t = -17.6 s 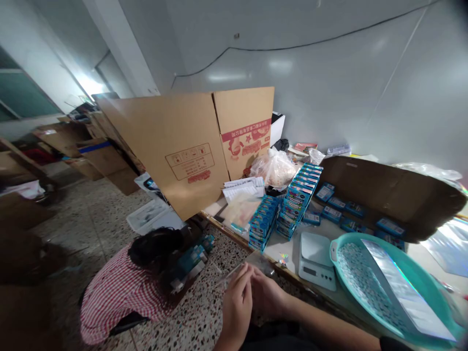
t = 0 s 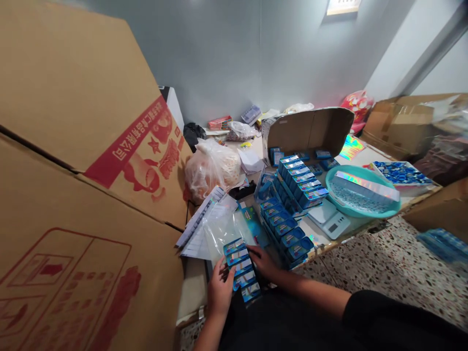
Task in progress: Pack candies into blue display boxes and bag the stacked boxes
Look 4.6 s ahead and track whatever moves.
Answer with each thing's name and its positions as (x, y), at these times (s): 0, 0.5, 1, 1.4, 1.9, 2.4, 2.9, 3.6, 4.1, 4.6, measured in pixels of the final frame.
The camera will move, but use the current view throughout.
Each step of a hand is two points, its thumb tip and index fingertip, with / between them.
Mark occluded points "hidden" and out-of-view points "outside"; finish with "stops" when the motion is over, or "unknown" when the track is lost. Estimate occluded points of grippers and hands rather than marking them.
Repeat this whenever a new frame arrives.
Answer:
stack of blue display boxes: (242, 271) (243, 274) (244, 276) (245, 278) (244, 282) (245, 283) (245, 280) (242, 278) stops
clear plastic bag: (227, 232) (227, 227) (228, 227) (230, 227) (231, 227) (234, 228) (233, 224) (231, 223) (232, 227) (229, 229)
left hand: (233, 266)/(225, 257) (235, 251)/(236, 249) (235, 247)/(235, 246) (242, 241)/(240, 241) (241, 241)/(240, 242) (246, 245)/(246, 247) (245, 240)/(244, 240) (236, 248)/(238, 243) (236, 250)/(229, 241) (236, 256)/(231, 247)
right hand: (247, 251)/(243, 247) (245, 243)/(243, 241) (245, 243)/(240, 243) (245, 243)/(241, 246) (245, 237)/(243, 243) (253, 242)/(250, 244) (248, 245)/(246, 240) (247, 237)/(244, 237) (251, 239)/(249, 237) (251, 255)/(249, 245)

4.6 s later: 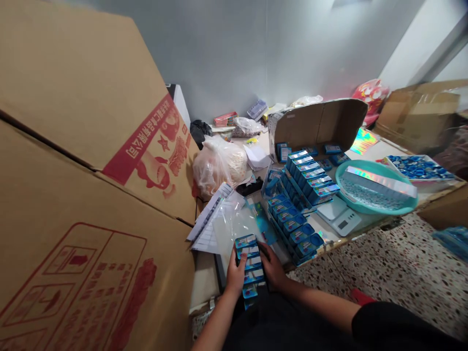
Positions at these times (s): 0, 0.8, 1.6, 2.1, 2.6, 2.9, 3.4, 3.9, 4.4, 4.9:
clear plastic bag: (237, 224) (237, 226) (241, 222) (242, 220) (246, 214) (245, 215) (250, 205) (238, 193) (219, 211) (221, 203)
right hand: (259, 250)/(257, 240) (260, 246)/(254, 245) (260, 240)/(258, 238) (258, 234)/(258, 235) (259, 223)/(253, 222) (264, 229)/(260, 230) (255, 240)/(253, 237) (252, 239)/(249, 237) (249, 234)/(249, 232) (237, 230)/(237, 215)

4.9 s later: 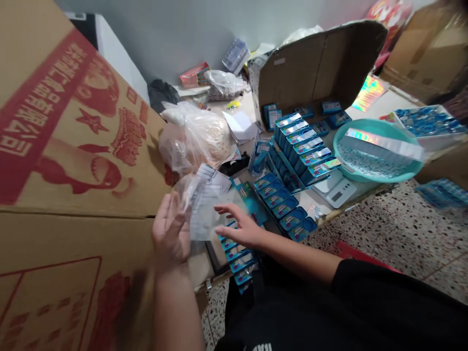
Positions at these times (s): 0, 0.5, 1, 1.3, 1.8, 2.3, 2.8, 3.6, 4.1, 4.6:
stack of blue display boxes: (240, 257) (240, 257) (240, 257) (240, 257) (240, 257) (240, 257) (240, 257) (240, 257) (245, 268) (252, 266)
clear plastic bag: (190, 203) (199, 212) (197, 217) (192, 229) (191, 211) (213, 198) (219, 210) (223, 211) (225, 217) (228, 220)
left hand: (184, 212)/(171, 197) (189, 216)/(185, 218) (191, 232)/(190, 224) (180, 232)/(192, 217) (189, 220)/(161, 212) (210, 218)/(209, 216) (213, 226)/(211, 224) (220, 227)/(220, 226) (220, 237)/(223, 237) (230, 242)/(229, 245)
right hand: (217, 230)/(216, 210) (196, 248)/(196, 220) (203, 222)/(211, 232) (196, 223)/(202, 228) (208, 204)/(211, 214) (225, 212)/(218, 211) (241, 213)/(239, 212) (239, 218)/(240, 220) (243, 227)/(242, 229) (250, 229)/(248, 230)

